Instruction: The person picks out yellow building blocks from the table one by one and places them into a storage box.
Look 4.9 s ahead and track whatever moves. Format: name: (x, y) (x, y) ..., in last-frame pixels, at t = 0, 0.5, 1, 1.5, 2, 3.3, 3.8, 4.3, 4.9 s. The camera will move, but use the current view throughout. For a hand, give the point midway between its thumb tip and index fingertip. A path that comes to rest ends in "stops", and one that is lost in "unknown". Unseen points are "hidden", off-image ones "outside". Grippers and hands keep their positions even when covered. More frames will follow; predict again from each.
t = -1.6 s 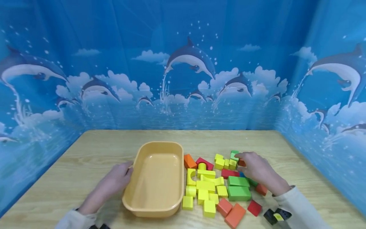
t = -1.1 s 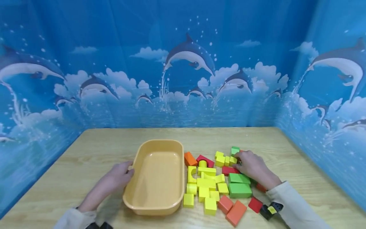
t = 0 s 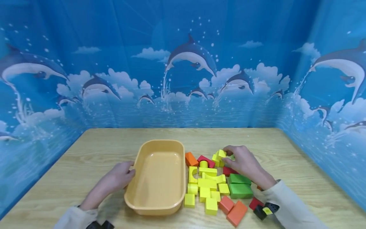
yellow cube block: (221, 155) (192, 161) (177, 174) (172, 190) (173, 197) stops
right hand: (222, 156) (192, 162) (176, 175) (171, 189) (171, 188) (219, 161) stops

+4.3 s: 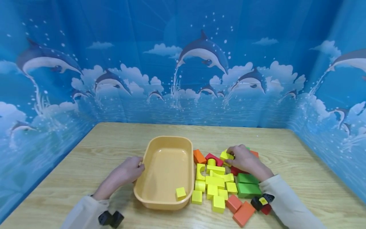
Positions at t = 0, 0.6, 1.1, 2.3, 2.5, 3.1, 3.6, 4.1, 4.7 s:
thin yellow block: (230, 157) (230, 157) (213, 149) (163, 186) (161, 189) stops
yellow cube block: (228, 153) (228, 153) (228, 153) (228, 153) (228, 153) (228, 153) (228, 154) (229, 155) (213, 148)
right hand: (225, 159) (225, 158) (205, 150) (155, 190) (164, 174) (226, 152) (225, 159) (229, 159) (209, 150)

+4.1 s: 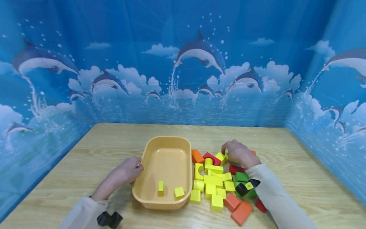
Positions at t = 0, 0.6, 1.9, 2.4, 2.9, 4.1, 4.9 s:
yellow cube block: (226, 155) (211, 147) (164, 192) stops
yellow cube block: (217, 203) (217, 203) (217, 203) (217, 203) (217, 204) (200, 173) (174, 171)
right hand: (226, 158) (206, 150) (160, 194) (175, 177) (207, 196) (193, 177) (168, 172)

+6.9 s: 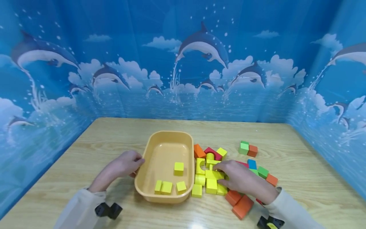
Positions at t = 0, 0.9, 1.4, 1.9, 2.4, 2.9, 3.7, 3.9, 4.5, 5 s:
long yellow rectangular block: (214, 175) (217, 167) (193, 160) (170, 166) (164, 173) stops
right hand: (214, 178) (217, 167) (193, 160) (171, 165) (164, 172) (165, 176) (189, 146) (203, 147) (218, 154) (218, 154)

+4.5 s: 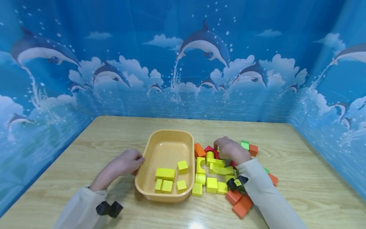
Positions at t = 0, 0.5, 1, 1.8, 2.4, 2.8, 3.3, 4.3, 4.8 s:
yellow cube block: (220, 151) (219, 150) (219, 146) (182, 150) (182, 171) (182, 171) (182, 165) stops
right hand: (218, 153) (219, 154) (217, 149) (182, 151) (178, 176) (178, 175) (186, 158) (214, 156) (211, 158)

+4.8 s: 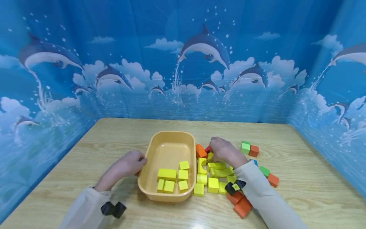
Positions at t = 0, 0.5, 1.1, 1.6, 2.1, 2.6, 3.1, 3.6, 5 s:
yellow cylinder block: (210, 156) (208, 150) (166, 169) (155, 181) (151, 184) stops
yellow arch block: (201, 166) (201, 166) (201, 166) (201, 166) (201, 166) (201, 166) (201, 166) (202, 168) (156, 168)
right hand: (212, 159) (207, 153) (164, 169) (151, 182) (156, 178) (188, 153) (200, 168) (201, 167) (151, 174)

